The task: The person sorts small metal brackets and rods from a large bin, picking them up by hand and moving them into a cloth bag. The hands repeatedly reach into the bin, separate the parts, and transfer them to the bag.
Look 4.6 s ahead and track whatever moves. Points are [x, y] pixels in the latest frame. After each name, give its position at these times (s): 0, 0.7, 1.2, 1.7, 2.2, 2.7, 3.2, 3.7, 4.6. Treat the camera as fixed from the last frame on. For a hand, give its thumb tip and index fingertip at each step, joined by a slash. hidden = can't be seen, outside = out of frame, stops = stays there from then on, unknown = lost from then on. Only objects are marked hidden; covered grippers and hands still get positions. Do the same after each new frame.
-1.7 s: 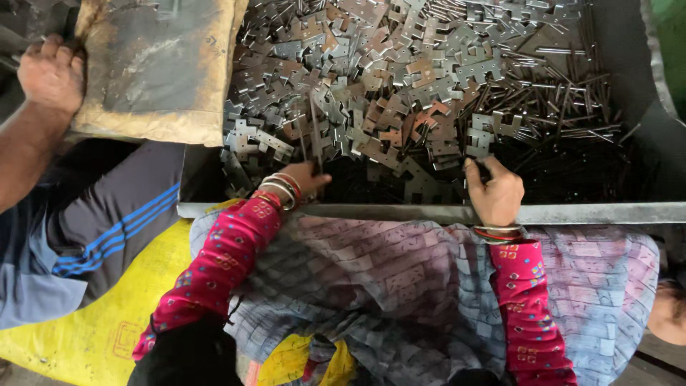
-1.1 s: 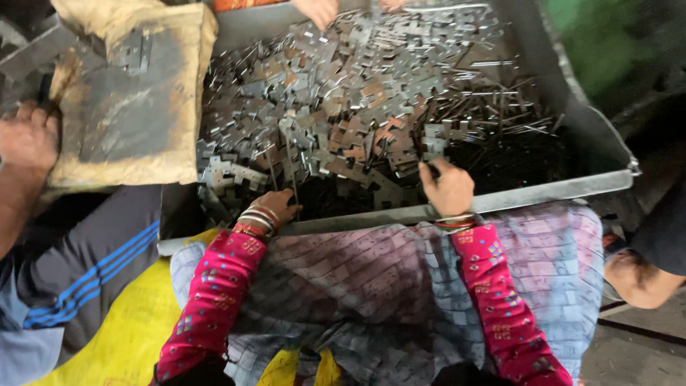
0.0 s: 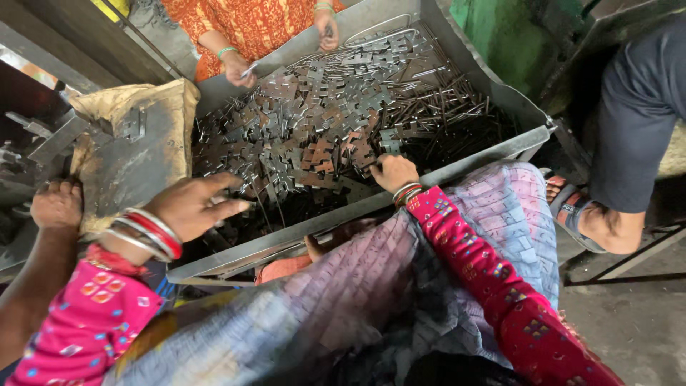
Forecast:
grey notched hinge plate: hidden hidden hidden hidden hidden [293, 136] [287, 132] [289, 120] hidden
grey notched hinge plate: hidden hidden hidden hidden [385, 109] [391, 102] [360, 123] [328, 141] hidden
left hand: [249, 207]/[244, 183] [297, 302]/[301, 280] [269, 262]/[272, 245] [292, 220]/[291, 210] [319, 163]/[321, 160] [295, 137]/[313, 149] [299, 146]/[298, 143] [330, 152]/[314, 135] [227, 152]/[223, 146]
right hand: [371, 168]/[380, 167] [366, 173]/[374, 168] [369, 165]/[377, 160] [374, 160]/[367, 147] [375, 117]/[374, 112] [390, 84]/[385, 86] [359, 130]/[364, 125] [330, 135]/[327, 139] [355, 111]/[358, 104]

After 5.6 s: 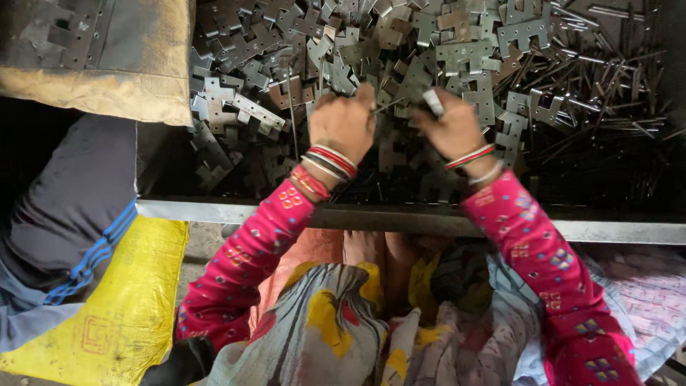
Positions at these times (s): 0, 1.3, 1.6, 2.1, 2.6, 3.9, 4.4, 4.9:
silver T-shaped hinge plate: hidden hidden hidden hidden [358, 110] [355, 95] hidden hidden
dark notched hinge plate: hidden [476, 117] [469, 110] [456, 102] [394, 129] hidden hidden hidden
grey notched hinge plate: hidden hidden hidden hidden hidden hidden [511, 73] [542, 18]
left hand: [368, 114]/[364, 100] [63, 34]/[51, 29] [216, 58]/[214, 51] [372, 128]/[374, 116] [333, 101]/[348, 90] [344, 116]/[341, 85] unknown
right hand: [416, 116]/[425, 102] [483, 84]/[511, 75] [476, 84]/[494, 77] [438, 114]/[443, 103] [399, 142]/[407, 122] [486, 99]/[509, 93] [537, 73]/[541, 70] [571, 61]/[573, 51]

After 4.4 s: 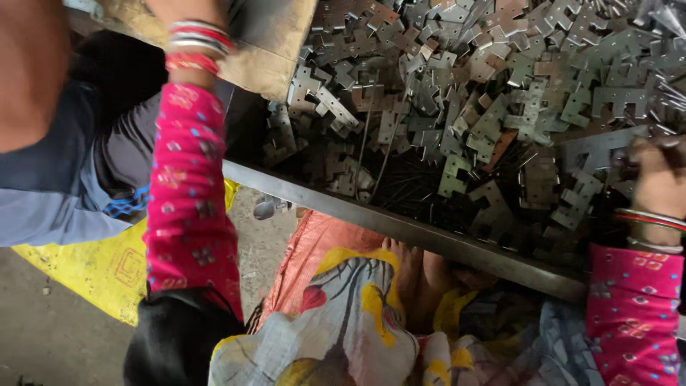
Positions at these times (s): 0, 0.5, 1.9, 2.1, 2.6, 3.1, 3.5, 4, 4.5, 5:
grey notched hinge plate: [606, 150] [660, 108] [488, 178] [576, 148] [502, 146] hidden hidden hidden hidden hidden
silver two-tab hinge plate: hidden hidden [444, 155] [436, 157] [472, 168] [473, 151] hidden hidden hidden hidden
brownish notched hinge plate: hidden hidden hidden hidden hidden hidden [540, 166] [575, 165] [567, 169] [525, 158]
right hand: [634, 158]/[639, 156] [679, 158]/[684, 149] [483, 188]/[494, 175] [550, 158]/[550, 153] [495, 164]/[485, 148] [500, 209]/[515, 190] [537, 176]/[549, 172] [605, 161]/[608, 158] [550, 175]/[545, 166] [500, 169]/[512, 158]

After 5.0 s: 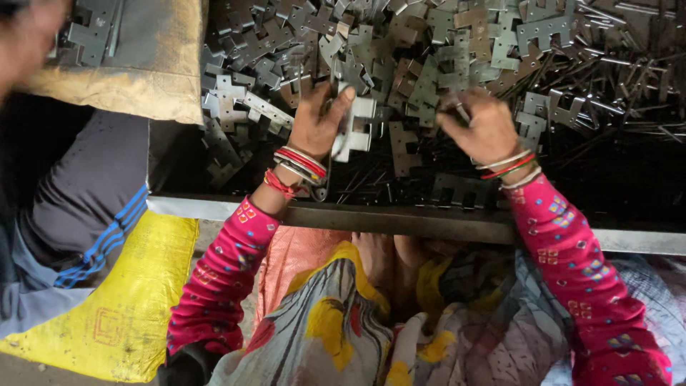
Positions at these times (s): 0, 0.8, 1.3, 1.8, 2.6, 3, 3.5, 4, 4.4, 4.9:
brownish notched hinge plate: [456, 109] [464, 129] hidden hidden hidden hidden hidden hidden hidden hidden
silver two-tab hinge plate: [354, 127] [389, 128] [373, 99] hidden hidden hidden hidden hidden hidden hidden
silver two-tab hinge plate: [404, 148] [404, 148] [404, 148] [404, 148] [409, 150] [384, 126] [352, 101] [386, 109] hidden hidden
brownish notched hinge plate: hidden hidden hidden [489, 140] [550, 98] [422, 115] [535, 91] [418, 122] hidden hidden
silver notched hinge plate: hidden hidden hidden hidden hidden hidden hidden hidden [484, 127] [498, 89]
left hand: [353, 97]/[344, 106] [400, 138]/[389, 117] [358, 121]/[356, 90] [133, 37]/[116, 29] [403, 150]/[406, 141] [378, 121]/[385, 111] [338, 95]/[347, 97] [384, 135]/[379, 106] [164, 39]/[160, 38] [327, 81]/[328, 61]
right hand: [435, 127]/[445, 113] [452, 119]/[439, 113] [487, 118]/[511, 106] [487, 116]/[503, 104] [598, 60]/[542, 74] [417, 131]/[428, 117] [533, 64]/[522, 67] [413, 133]/[422, 118] [497, 147]/[497, 121] [527, 85]/[537, 81]

